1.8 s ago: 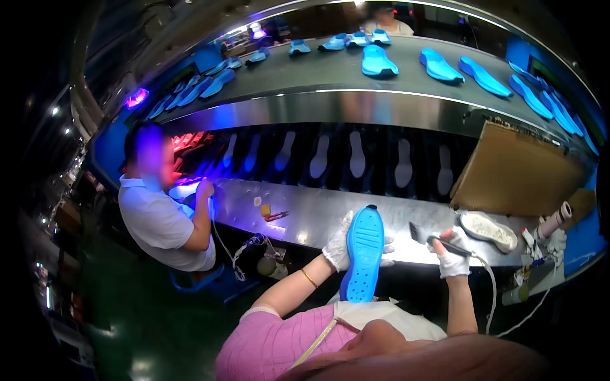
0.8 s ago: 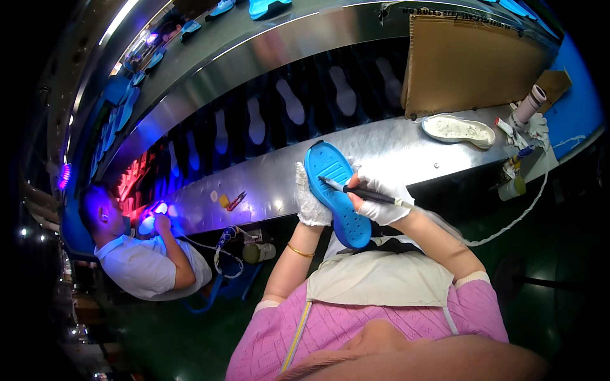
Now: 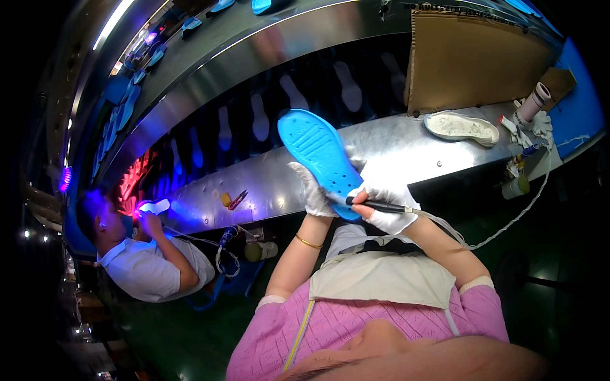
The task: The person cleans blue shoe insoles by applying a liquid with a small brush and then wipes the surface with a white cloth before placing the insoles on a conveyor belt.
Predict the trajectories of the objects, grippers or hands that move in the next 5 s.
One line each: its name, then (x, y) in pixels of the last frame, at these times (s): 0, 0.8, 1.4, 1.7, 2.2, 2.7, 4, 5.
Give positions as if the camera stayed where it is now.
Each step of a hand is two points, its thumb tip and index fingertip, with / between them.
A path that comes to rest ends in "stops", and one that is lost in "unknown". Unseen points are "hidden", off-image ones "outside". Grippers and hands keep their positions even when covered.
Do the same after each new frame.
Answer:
black glue brush with hose: (376, 204) (373, 189) (374, 177) (378, 167) (385, 168) (385, 176) (376, 201) (375, 188)
blue shoe insole: (322, 164) (330, 147) (341, 147) (334, 151) (324, 170) (349, 176) (331, 135) (339, 131)
left hand: (288, 166)/(342, 148) (293, 158)/(336, 139) (336, 123)/(345, 132) (327, 124)/(338, 132) (305, 152)/(333, 149) (315, 161)/(347, 151) (297, 156)/(337, 130) (296, 133)/(336, 127)
right hand: (360, 205)/(361, 203) (364, 204)/(363, 196) (367, 189)/(364, 184) (370, 179)/(369, 174) (374, 175)/(378, 166) (368, 177)/(372, 168) (362, 202)/(364, 197) (363, 196)/(365, 189)

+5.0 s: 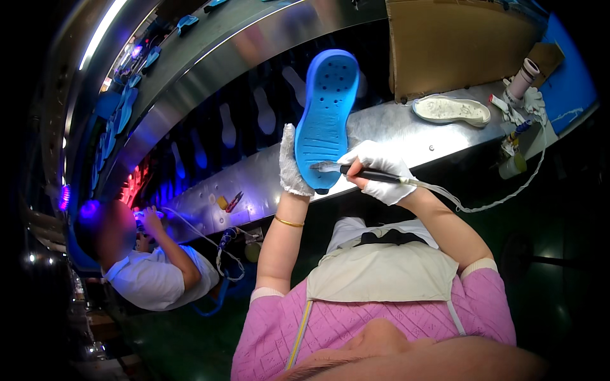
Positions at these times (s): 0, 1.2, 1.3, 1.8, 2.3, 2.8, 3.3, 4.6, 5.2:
black glue brush with hose: (364, 172) (384, 160) (371, 169) (353, 192) (373, 138) (369, 174) (361, 174) (395, 140) (399, 143)
blue shoe insole: (325, 121) (347, 137) (337, 127) (329, 130) (334, 152) (328, 156) (309, 142) (239, 6) (239, 6)
left hand: (282, 127)/(321, 118) (315, 125)/(346, 133) (303, 127)/(340, 126) (299, 140)/(334, 133) (300, 155)/(347, 148) (293, 157)/(331, 153) (280, 149)/(309, 140) (148, 97)/(138, 95) (253, 7)/(217, 13)
right hand: (353, 182)/(355, 174) (368, 173)/(367, 166) (356, 178)/(357, 170) (340, 193)/(341, 185) (359, 143)/(362, 137) (358, 185)/(360, 177) (354, 177)/(353, 175) (384, 143)/(389, 135) (389, 151)/(395, 140)

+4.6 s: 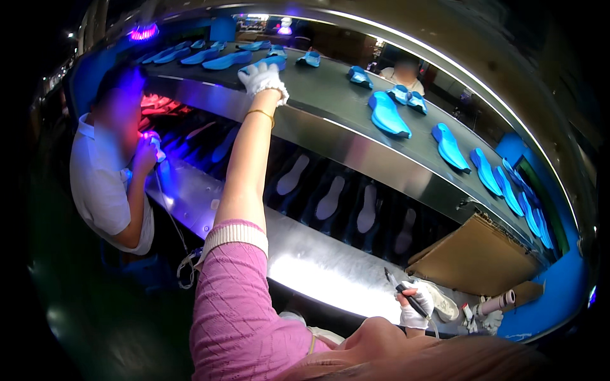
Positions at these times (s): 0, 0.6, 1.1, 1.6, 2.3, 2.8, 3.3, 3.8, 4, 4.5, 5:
black glue brush with hose: (408, 297) (411, 302) (404, 297) (400, 303) (417, 319) (410, 318) (399, 318) (371, 304) (371, 296) (352, 315) (368, 327)
blue shoe insole: (266, 65) (268, 69) (268, 69) (274, 77) (320, 178) (306, 261) (308, 289) (326, 307) (337, 308) (334, 304) (336, 317)
left hand: (284, 84)/(279, 71) (413, 132)/(389, 103) (275, 92)/(262, 72) (254, 75)/(256, 72) (298, 203)/(297, 194) (314, 299)/(315, 293) (282, 220)/(284, 250) (307, 265)/(343, 274) (311, 269)/(347, 274) (317, 265)/(346, 275) (324, 290)/(347, 305)
right hand: (398, 294)/(408, 292) (400, 302)/(410, 298) (394, 297)/(404, 291) (389, 303)/(399, 297) (408, 318)/(418, 312) (400, 318)/(411, 312) (390, 314)/(399, 309) (361, 302)/(368, 299) (359, 292)/(366, 291) (344, 312)/(350, 306) (353, 326)/(358, 323)

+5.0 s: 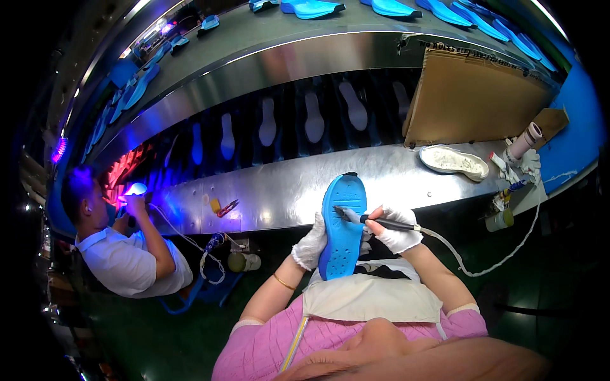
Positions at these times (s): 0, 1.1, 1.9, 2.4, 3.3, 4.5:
black glue brush with hose: (379, 222) (359, 214) (366, 211) (377, 189) (374, 211) (381, 199)
blue shoe insole: (342, 227) (297, 164) (339, 174) (336, 174) (346, 206) (336, 172)
left hand: (312, 208)/(352, 209) (260, 182)/(321, 149) (341, 146)/(347, 156) (336, 147)/(343, 156) (316, 184)/(347, 176) (295, 181)/(340, 166)
right hand: (364, 228)/(367, 222) (352, 217)/(351, 211) (358, 219)/(356, 215) (368, 200)/(369, 198) (359, 212)/(361, 203) (368, 205)/(371, 200)

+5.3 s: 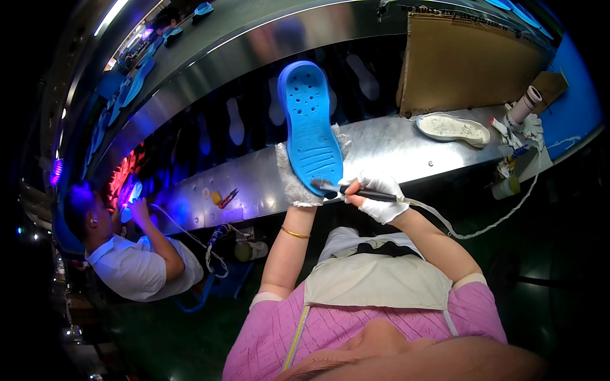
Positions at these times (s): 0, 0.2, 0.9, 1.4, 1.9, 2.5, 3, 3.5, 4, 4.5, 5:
black glue brush with hose: (360, 192) (367, 182) (361, 188) (363, 176) (381, 161) (364, 194) (391, 160) (424, 157) (417, 154) stops
blue shoe insole: (311, 129) (313, 126) (330, 125) (350, 151) (351, 147) (334, 155) (329, 149) (258, 35) (251, 3) stops
left hand: (277, 145)/(319, 122) (277, 140)/(321, 119) (295, 120)/(329, 122) (329, 127)/(347, 141) (322, 133)/(351, 139) (304, 154)/(337, 149) (304, 157)/(327, 143) (206, 38)/(266, 21) (205, 50)/(205, 53) (198, 58)/(199, 57) (199, 60)/(199, 57)
right hand: (351, 197)/(352, 191) (352, 190)/(354, 185) (354, 194)/(352, 191) (358, 190)/(354, 183) (371, 174)/(369, 163) (359, 196)/(361, 188) (382, 168)/(383, 166) (405, 164)/(413, 160) (404, 160)/(412, 148) (408, 159)/(413, 149) (408, 164)/(413, 153)

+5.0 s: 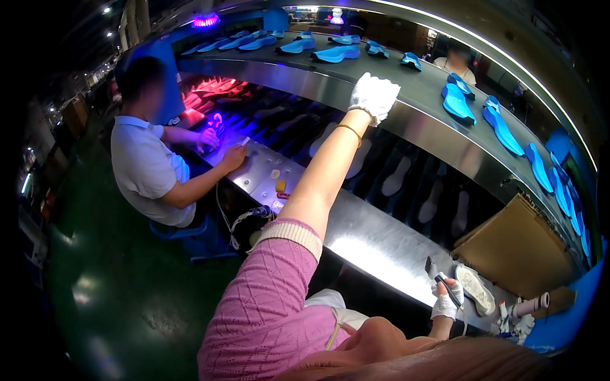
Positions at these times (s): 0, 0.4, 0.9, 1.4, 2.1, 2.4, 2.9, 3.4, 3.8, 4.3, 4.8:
blue shoe insole: (335, 53) (335, 53) (335, 53) (335, 53) (335, 53) (335, 53) (335, 53) (335, 53) (342, 56) (389, 77) (383, 267)
left hand: (389, 95)/(389, 92) (391, 96)/(389, 93) (392, 99)/(392, 95) (395, 95)/(392, 95) (395, 94)/(393, 94) (395, 95)/(394, 93) (392, 96)/(391, 93) (353, 72)/(353, 60) (341, 61)/(334, 64) (344, 34)/(354, 41) (378, 207)/(402, 232)

